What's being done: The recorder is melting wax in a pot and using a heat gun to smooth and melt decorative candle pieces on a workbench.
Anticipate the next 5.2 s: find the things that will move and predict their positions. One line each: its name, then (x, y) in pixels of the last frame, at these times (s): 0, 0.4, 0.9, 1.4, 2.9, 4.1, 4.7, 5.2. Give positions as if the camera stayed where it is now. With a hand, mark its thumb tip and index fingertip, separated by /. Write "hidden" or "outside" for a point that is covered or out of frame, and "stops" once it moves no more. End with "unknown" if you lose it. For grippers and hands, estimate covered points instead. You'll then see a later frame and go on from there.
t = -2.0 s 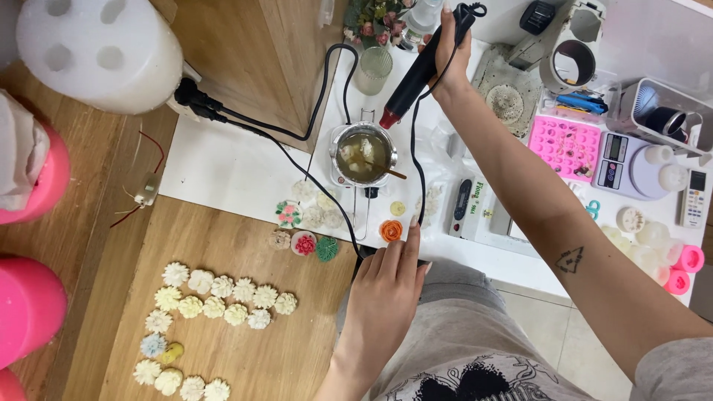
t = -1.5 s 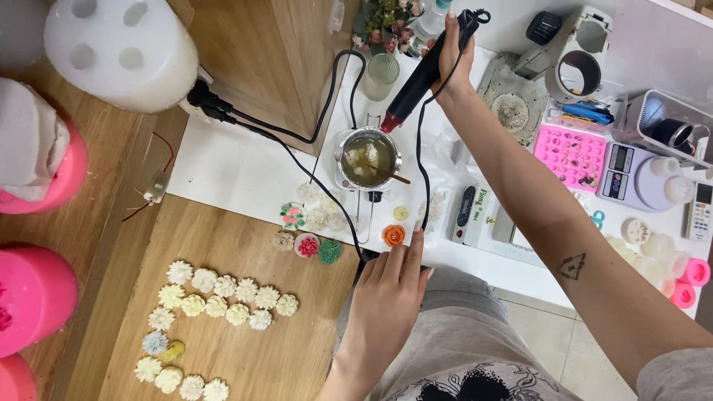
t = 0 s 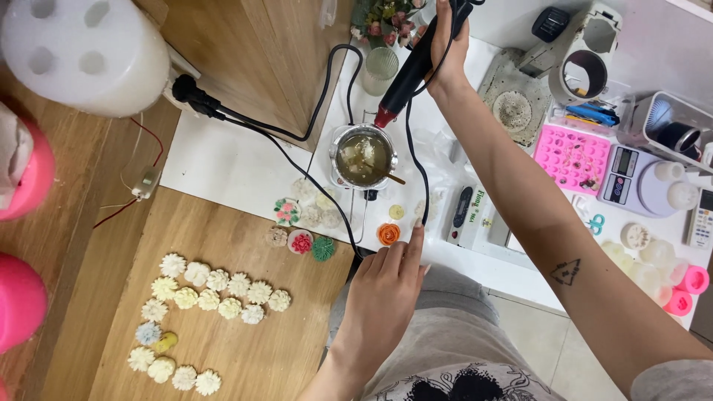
black heat gun with red nozzle: (417, 65) (416, 59) (412, 52) (410, 52) (393, 53) (391, 56) (386, 57) (385, 60)
left hand: (425, 271)/(417, 227) (422, 271)/(417, 228) (421, 272)/(415, 230) (414, 275)/(405, 231) (414, 280)/(400, 239) stops
right hand: (444, 1)/(440, 10) outside/(436, 2) outside outside outside outside outside/(388, 8) outside

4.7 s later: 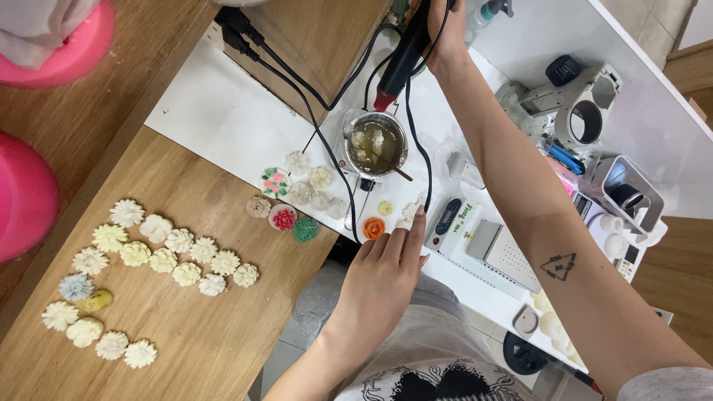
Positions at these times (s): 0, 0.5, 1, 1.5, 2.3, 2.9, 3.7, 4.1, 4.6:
black heat gun with red nozzle: (409, 47) (407, 49) (402, 48) (395, 44) (396, 43) (389, 40) (391, 42) (399, 45) (401, 48)
left hand: (420, 263)/(416, 212) (419, 262)/(416, 214) (417, 262)/(411, 215) (390, 239)/(380, 202) (373, 234)/(359, 196) (377, 249)/(366, 205) (373, 253)/(363, 212) (373, 258)/(362, 214) (378, 259)/(367, 218)
right hand: outside outside outside outside (397, 6)/outside (382, 4)/outside (380, 13)/(386, 3) (389, 16)/(395, 6) (394, 19)/(400, 4)

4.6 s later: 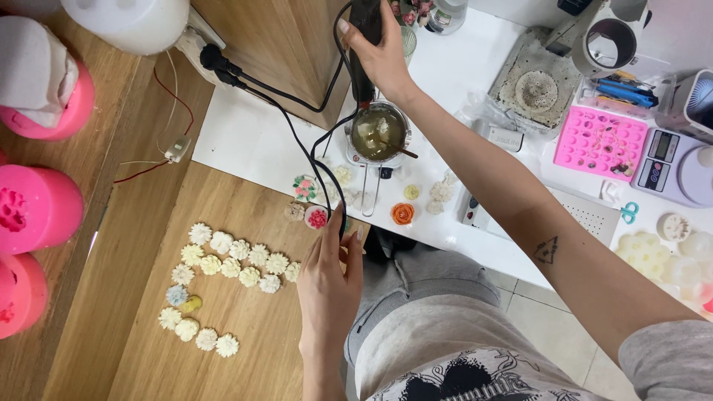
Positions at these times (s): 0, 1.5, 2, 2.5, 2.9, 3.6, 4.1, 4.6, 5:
black heat gun with red nozzle: (363, 45) (373, 40) (375, 38) (359, 47) (328, 104) (308, 161) (302, 155) stops
left hand: (354, 239)/(338, 204) (355, 236)/(340, 202) (355, 234)/(338, 199) (343, 232)/(327, 204) (307, 217)/(304, 203) (252, 229)/(229, 219) (282, 191)/(281, 187) (287, 179)/(285, 174) (287, 180)/(273, 157)
right hand: (343, 24)/(351, 7) (354, 12)/(363, 0) (354, 12)/(365, 2) (340, 28)/(349, 10) (309, 124)/(307, 84) (277, 199)/(270, 168) (269, 185)/(259, 160) (278, 176)/(263, 163) (279, 171)/(266, 169)

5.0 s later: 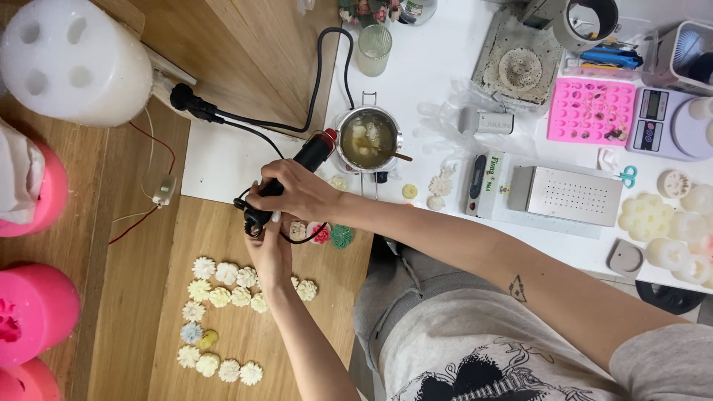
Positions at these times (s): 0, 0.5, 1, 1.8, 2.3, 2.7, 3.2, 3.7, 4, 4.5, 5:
black heat gun with red nozzle: (290, 178) (271, 185) (258, 190) (278, 197) (278, 191) (274, 190) (275, 185) (279, 187) (279, 188) stops
left hand: (276, 212)/(258, 188) (271, 209)/(252, 195) (228, 208)/(220, 194) (249, 212)/(249, 206) (249, 206)/(248, 201) (245, 203)/(250, 200) (245, 196)/(248, 194) (247, 197)/(250, 193) (248, 198)/(251, 195) (247, 205)/(247, 200) (248, 203)/(255, 199)
right hand: (266, 201)/(252, 202) (261, 227)/(231, 194) (381, 181)/(361, 185) (402, 170)/(384, 185) stops

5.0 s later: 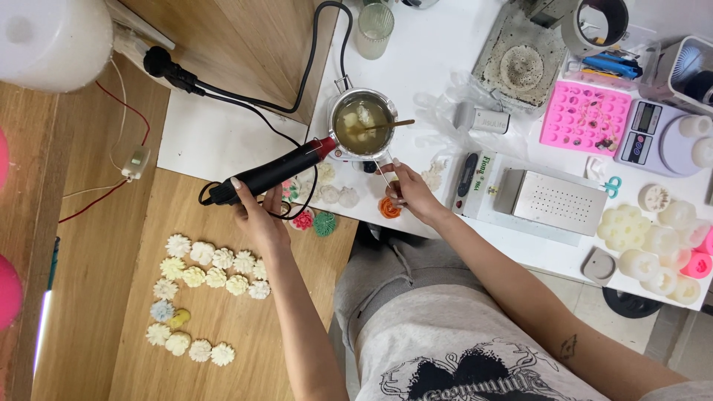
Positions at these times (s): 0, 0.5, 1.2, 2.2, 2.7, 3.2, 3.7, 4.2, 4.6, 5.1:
black heat gun with red nozzle: (272, 174) (272, 177) (278, 185) (283, 188) (284, 191) (290, 196) (294, 203) (295, 208) (294, 208) (290, 203)
left hand: (233, 186)/(241, 180) (235, 190)/(243, 185) (242, 200)/(252, 193) (248, 207)/(254, 199) (248, 211)/(254, 202) (256, 215)/(260, 206) (261, 230)/(264, 219) (265, 237)/(266, 228) (265, 235)/(261, 228) (259, 230)/(253, 227)
right hand: (396, 161)/(378, 176) (395, 161)/(376, 177) (390, 167)/(372, 184) (379, 172)/(361, 193) (377, 174)/(360, 195) (376, 174)/(360, 196) (372, 175)/(353, 197) (366, 179)/(347, 201) stops

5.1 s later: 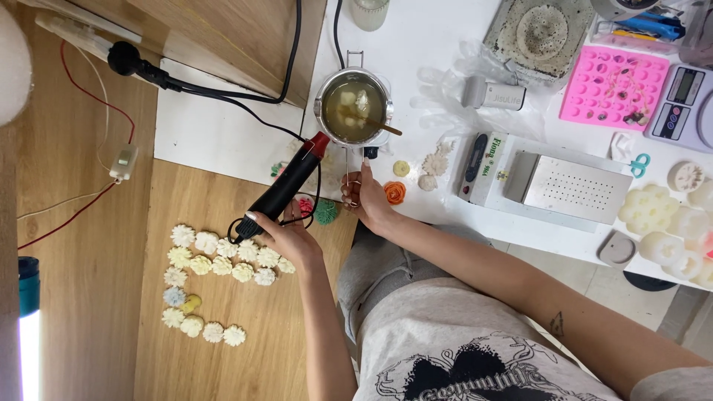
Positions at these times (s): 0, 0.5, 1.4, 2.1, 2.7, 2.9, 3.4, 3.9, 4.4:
black heat gun with red nozzle: (284, 187) (282, 184) (299, 199) (305, 205) (306, 204) (306, 205) (306, 206) (309, 211) (328, 235)
left hand: (252, 218)/(248, 212) (250, 216)/(246, 210) (269, 229)/(267, 222) (275, 237)/(277, 226) (276, 236)/(278, 225) (275, 237)/(280, 222) (276, 238)/(282, 221) (279, 242)/(287, 226) (325, 263)/(313, 250)
right hand: (366, 161)/(346, 183) (369, 161)/(349, 184) (368, 163)/(347, 185) (368, 165)/(345, 185) (373, 166)/(347, 181) (376, 166)/(348, 180) (380, 167)/(354, 179) (384, 190)/(385, 183) (331, 262)/(308, 255)

